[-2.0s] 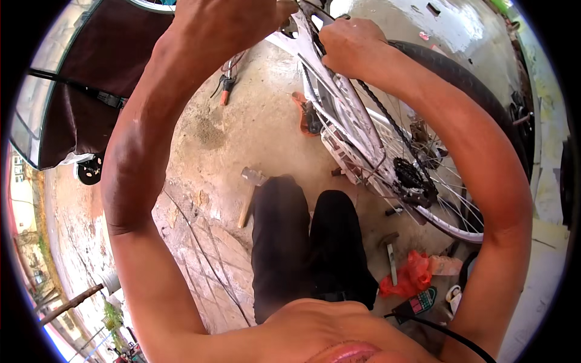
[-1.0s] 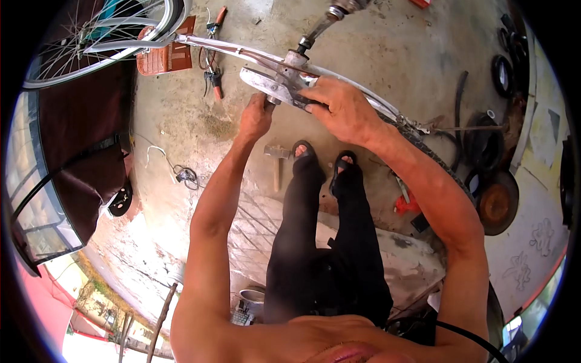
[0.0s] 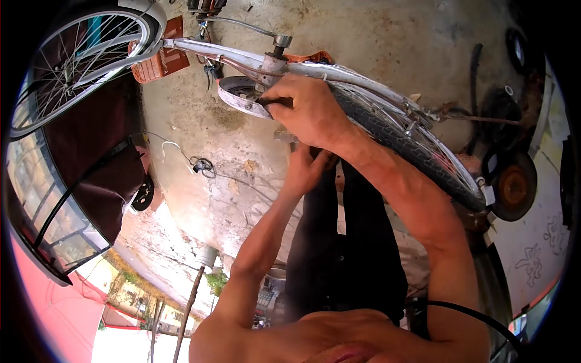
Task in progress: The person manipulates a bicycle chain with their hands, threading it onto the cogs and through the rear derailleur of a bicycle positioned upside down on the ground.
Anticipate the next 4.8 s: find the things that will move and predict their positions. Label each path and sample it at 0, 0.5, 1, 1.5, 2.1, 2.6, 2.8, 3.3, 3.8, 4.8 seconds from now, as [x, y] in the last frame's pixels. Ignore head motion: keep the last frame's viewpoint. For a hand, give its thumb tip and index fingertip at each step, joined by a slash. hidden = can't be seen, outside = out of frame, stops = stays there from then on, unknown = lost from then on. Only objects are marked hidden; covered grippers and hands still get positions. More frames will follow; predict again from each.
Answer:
black bicycle chain: [268, 102] [294, 116] [304, 119] [308, 125] [293, 124] [302, 128] [298, 126] [296, 130] stops
bicycle crank with metal pedals: [286, 136] [305, 139] [312, 150] [312, 156] [234, 125] [240, 157] [230, 149] stops
left hand: [325, 149]/[326, 147] [327, 165]/[323, 148] [320, 177]/[312, 159] [298, 186]/[293, 160] [204, 180]/[193, 145] [178, 174]/[198, 148] [190, 149]/[203, 132] [246, 56]/[243, 48] [252, 76]/[259, 76] [241, 106]/[244, 100]
right hand: [273, 107]/[269, 96] [307, 128]/[304, 111] [316, 128]/[315, 113] [318, 136]/[315, 124] [304, 139]/[302, 125] [316, 144]/[314, 127] [310, 143]/[310, 126] [306, 149]/[306, 129] stops

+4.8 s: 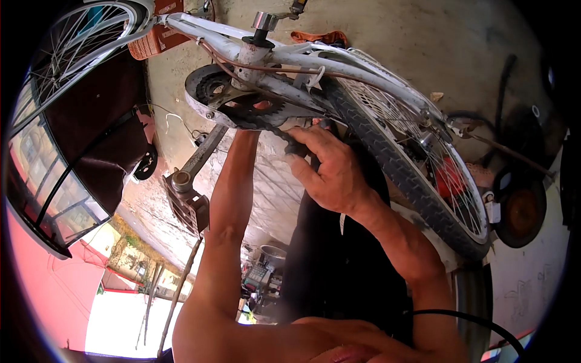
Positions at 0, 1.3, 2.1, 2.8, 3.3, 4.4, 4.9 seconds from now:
black bicycle chain: [283, 136] [276, 140] [293, 133] [349, 134] [371, 126] [370, 99] [371, 100]
left hand: [235, 90]/[240, 82] [271, 160]/[279, 148] [289, 96]/[299, 84] [304, 97]/[315, 69] [318, 90]/[331, 69] [335, 79]/[361, 79] [347, 97]/[363, 85]
right hand: [293, 160]/[293, 131] [291, 162]/[286, 132] [325, 161]/[320, 132] [380, 179]/[384, 159] [394, 168]/[395, 149] [393, 146]/[398, 133] [383, 145]/[389, 130]

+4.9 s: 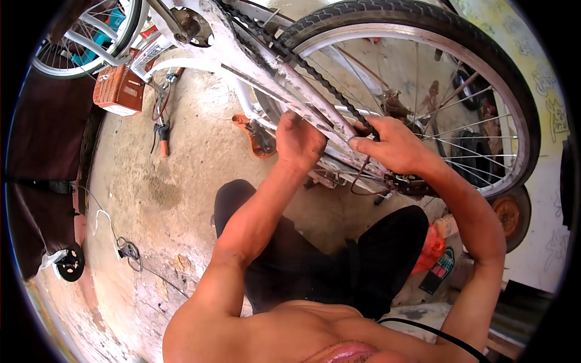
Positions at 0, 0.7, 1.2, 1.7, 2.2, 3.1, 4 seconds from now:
black bicycle chain: [325, 85] [323, 92] [327, 92] [325, 95] [322, 99] [319, 101] [326, 106]
left hand: [296, 110]/[311, 94] [298, 112]/[317, 101] [298, 103]/[326, 99] [305, 101]/[328, 105] [311, 115]/[323, 116] [340, 154]/[351, 146] [342, 156]/[349, 146]
right hand: [356, 143]/[355, 133] [354, 151]/[355, 140] [362, 142]/[366, 127] [359, 135]/[364, 139] [352, 155]/[359, 140] [356, 160]/[360, 144] [357, 162]/[365, 154]

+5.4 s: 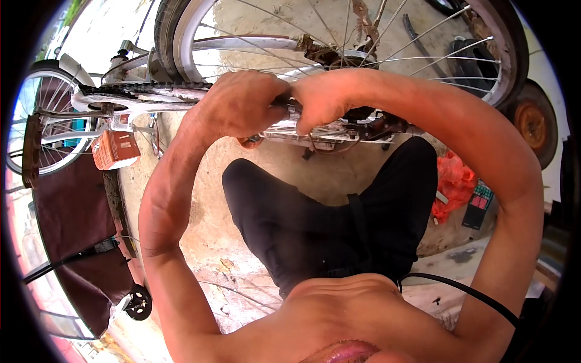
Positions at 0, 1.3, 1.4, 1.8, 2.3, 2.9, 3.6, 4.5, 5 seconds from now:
black bicycle chain: [195, 86] [287, 96] [287, 96] [293, 104] [289, 106] [282, 107] [290, 108] [325, 96] [366, 83]
left hand: [279, 113]/[278, 100] [284, 106]/[288, 97] [289, 105]/[292, 100] [283, 104]/[279, 104] [273, 107]/[273, 105] [266, 103]/[272, 101] [278, 102]/[276, 104] [305, 100]/[312, 88] [354, 87]/[360, 69]
right hand: [304, 131]/[300, 114] [303, 134]/[322, 124] [319, 141]/[330, 118] [375, 184]/[366, 170] [324, 146]/[326, 140] [293, 126]/[282, 120] [327, 139]/[321, 134] [336, 144]/[328, 139] [335, 141]/[328, 133]

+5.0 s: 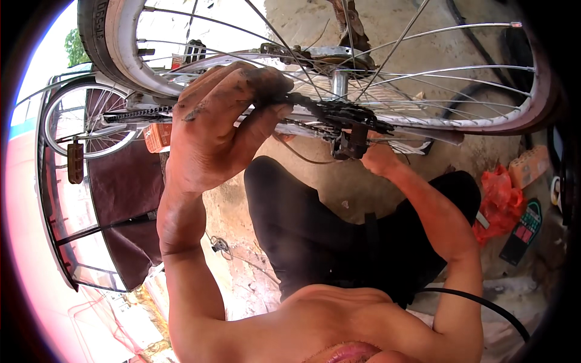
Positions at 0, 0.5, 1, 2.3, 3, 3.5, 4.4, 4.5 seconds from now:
black bicycle chain: [295, 99] [313, 88] [322, 96] [294, 89] [293, 86] [304, 78] [317, 77] [318, 77]
left hand: [281, 106]/[279, 85] [291, 96]/[295, 72] [305, 106]/[310, 83] [295, 108]/[299, 80] [294, 101]/[297, 79] [298, 92]/[300, 67] [306, 91]/[309, 71] [305, 90]/[308, 70]

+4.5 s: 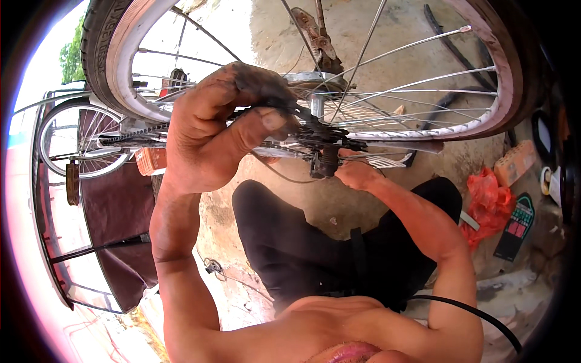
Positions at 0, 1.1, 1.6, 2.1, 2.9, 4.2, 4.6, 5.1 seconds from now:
black bicycle chain: [289, 107] [302, 123] [301, 120] [298, 117] [309, 128] [359, 143] [351, 139] [354, 138]
left hand: [277, 120]/[280, 102] [301, 133]/[311, 118] [296, 129]/[306, 113] [280, 124]/[286, 98] [286, 136]/[320, 122] [329, 130]/[360, 125] [310, 133]/[342, 131] [311, 134]/[347, 135]

